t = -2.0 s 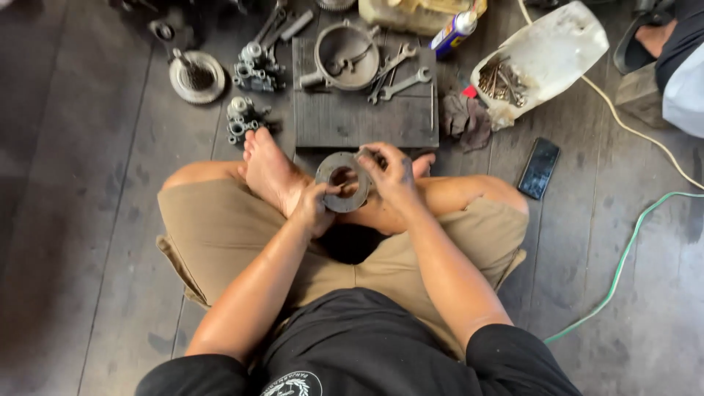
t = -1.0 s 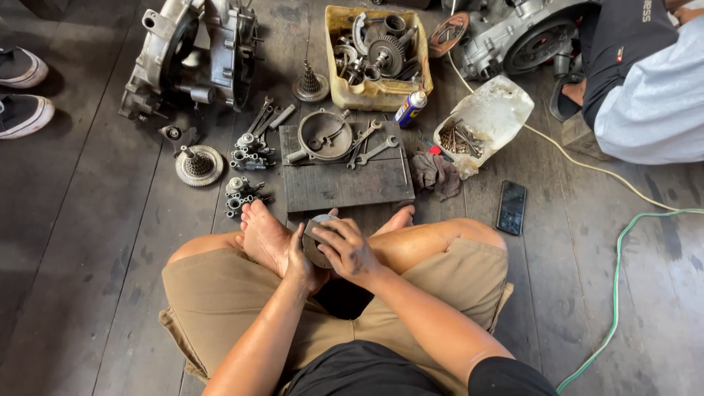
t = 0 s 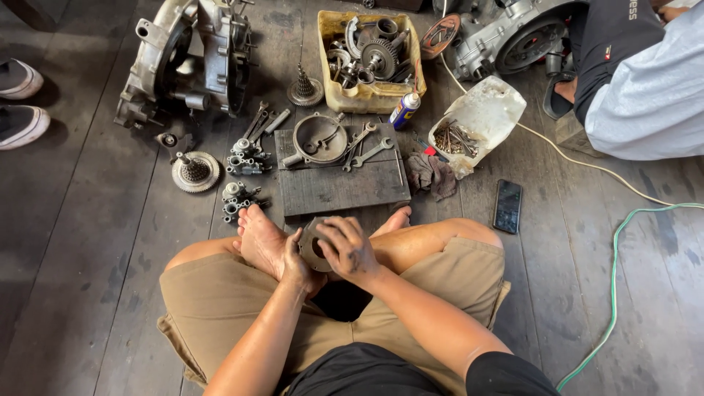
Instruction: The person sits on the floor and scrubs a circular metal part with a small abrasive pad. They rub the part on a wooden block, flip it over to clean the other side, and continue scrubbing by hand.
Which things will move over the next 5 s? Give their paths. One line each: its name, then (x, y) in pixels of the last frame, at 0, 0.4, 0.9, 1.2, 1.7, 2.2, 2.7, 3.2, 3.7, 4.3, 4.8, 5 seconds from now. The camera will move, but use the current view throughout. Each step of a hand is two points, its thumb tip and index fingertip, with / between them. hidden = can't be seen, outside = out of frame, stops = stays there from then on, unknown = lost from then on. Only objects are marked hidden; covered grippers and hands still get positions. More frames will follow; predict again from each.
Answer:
left hand: (293, 227)/(322, 229) (292, 231)/(330, 215) (295, 221)/(329, 214) (304, 219)/(332, 211) (305, 226)/(331, 214) (299, 220)/(331, 209) (299, 228)/(319, 228) (302, 223)/(328, 209) (307, 215)/(331, 214) (301, 214)/(327, 219) (304, 228)/(328, 220) (299, 228)/(320, 222)
right hand: (320, 241)/(316, 225) (299, 276)/(296, 244) (306, 311)/(299, 238) (305, 302)/(300, 240) (308, 280)/(309, 224) (302, 296)/(296, 239) (313, 277)/(319, 215) (301, 291)/(301, 233) (304, 279)/(304, 234) (307, 291)/(304, 240) (311, 282)/(310, 229) (315, 267)/(317, 218)

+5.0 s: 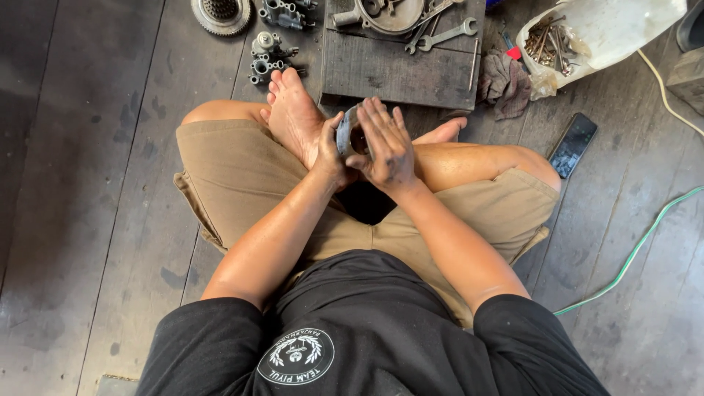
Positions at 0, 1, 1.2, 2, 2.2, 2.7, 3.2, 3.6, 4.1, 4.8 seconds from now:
flat circular metal ring: (359, 135) (363, 127) (360, 132) (363, 134) (359, 126) (359, 123) (357, 126) (356, 120) (353, 123) (359, 139)
small brown abrasive pad: hidden hidden hidden hidden hidden (347, 141) (345, 161) (346, 140) (339, 139) (352, 140)
left hand: (333, 111)/(359, 110) (353, 88)/(385, 97) (337, 94)/(373, 101) (345, 103)/(387, 117) (343, 91)/(375, 104) (335, 104)/(374, 96) (328, 102)/(366, 97) (320, 100)/(367, 89) (322, 101)/(363, 89) (345, 94)/(382, 115)
right hand: (345, 166)/(359, 106) (332, 189)/(338, 126) (339, 186)/(344, 122) (342, 208)/(338, 151) (340, 201)/(338, 141) (335, 198)/(341, 128) (328, 208)/(337, 145) (361, 142)/(356, 131) (326, 178)/(333, 124) (358, 152)/(340, 131)

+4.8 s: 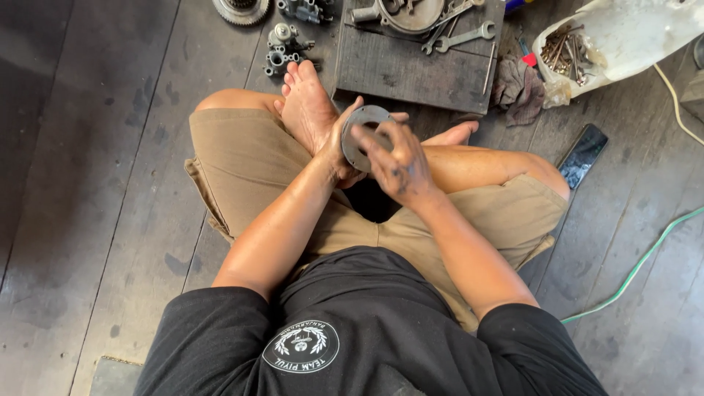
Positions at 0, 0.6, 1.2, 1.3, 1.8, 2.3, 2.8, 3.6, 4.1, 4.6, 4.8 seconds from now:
small brown abrasive pad: (364, 139) (361, 144) (368, 132) (367, 136) (363, 142) (362, 140) (357, 140) (362, 131) (364, 124) (376, 114) (357, 136)
left hand: (359, 93)/(394, 116) (375, 92)/(395, 119) (365, 99)/(387, 116) (363, 99)/(387, 115) (356, 101)/(383, 111) (349, 104)/(381, 108) (355, 104)/(392, 103) (349, 98)/(378, 100) (347, 100)/(373, 104) stops
right hand: (369, 151)/(353, 129) (369, 151)/(354, 136) (370, 144)/(358, 130) (372, 149)/(354, 131) (373, 155)/(352, 136) (370, 159)/(354, 128) (364, 161)/(349, 135) (368, 151)/(353, 123) (368, 145)/(356, 114) (375, 137)/(365, 103) (363, 155)/(351, 123)

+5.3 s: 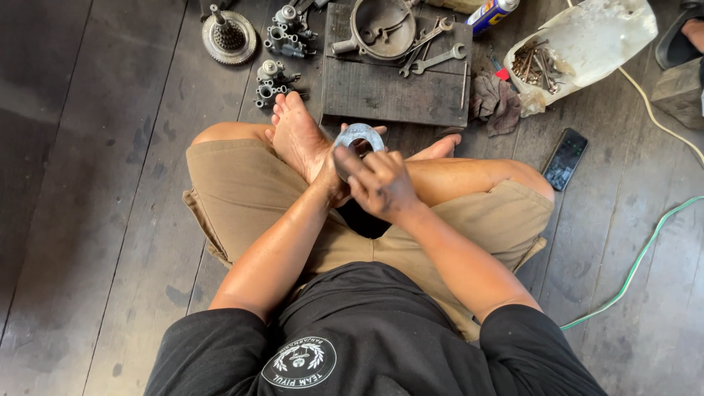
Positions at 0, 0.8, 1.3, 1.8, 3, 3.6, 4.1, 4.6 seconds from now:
flat circular metal ring: (360, 151) (359, 154) (360, 149) (362, 146) (375, 151) (374, 160) (364, 144) (363, 145)
small brown abrasive pad: (347, 160) (347, 158) (358, 149) (357, 147) (377, 133) (396, 125) (390, 126) (362, 127)
left hand: (338, 126)/(360, 131) (339, 125)/(359, 132) (339, 124)/(359, 132) (325, 118)/(366, 126) (346, 139)/(364, 121) (356, 140)/(363, 121) (322, 134)/(352, 110) (330, 131)/(360, 134)
right hand: (352, 177)/(336, 149) (352, 176)/(338, 151) (358, 168)/(346, 138) (361, 166)/(349, 137) (374, 151)/(368, 120) (391, 136)/(395, 106) (381, 136)/(401, 107) (369, 143)/(362, 118)

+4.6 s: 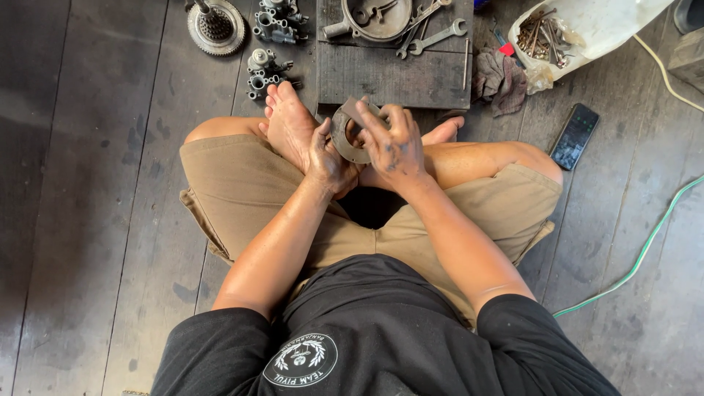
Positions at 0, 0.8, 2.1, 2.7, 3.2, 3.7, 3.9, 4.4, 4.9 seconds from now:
flat circular metal ring: (359, 132) (357, 140) (364, 143) (365, 146) (368, 150) (367, 151) (365, 152) (365, 154) (371, 155)
small brown abrasive pad: (356, 113) (359, 129) (359, 135) (366, 144) (372, 128) (368, 136) (369, 128) (355, 134) (362, 133)
left hand: (323, 118)/(354, 120) (325, 106)/(367, 112) (341, 118)/(368, 134) (349, 107)/(378, 124) (353, 118)/(377, 132) (347, 117)/(375, 138) (345, 118)/(372, 138) (350, 116)/(375, 134) (356, 119)/(378, 137)
right hand: (364, 129)/(356, 104) (358, 147)/(347, 124) (369, 147)/(346, 132) (375, 156)/(348, 138) (383, 145)/(368, 120) (365, 143)/(365, 113) (372, 135)/(365, 126) (354, 146)/(351, 131) (357, 146)/(357, 134)

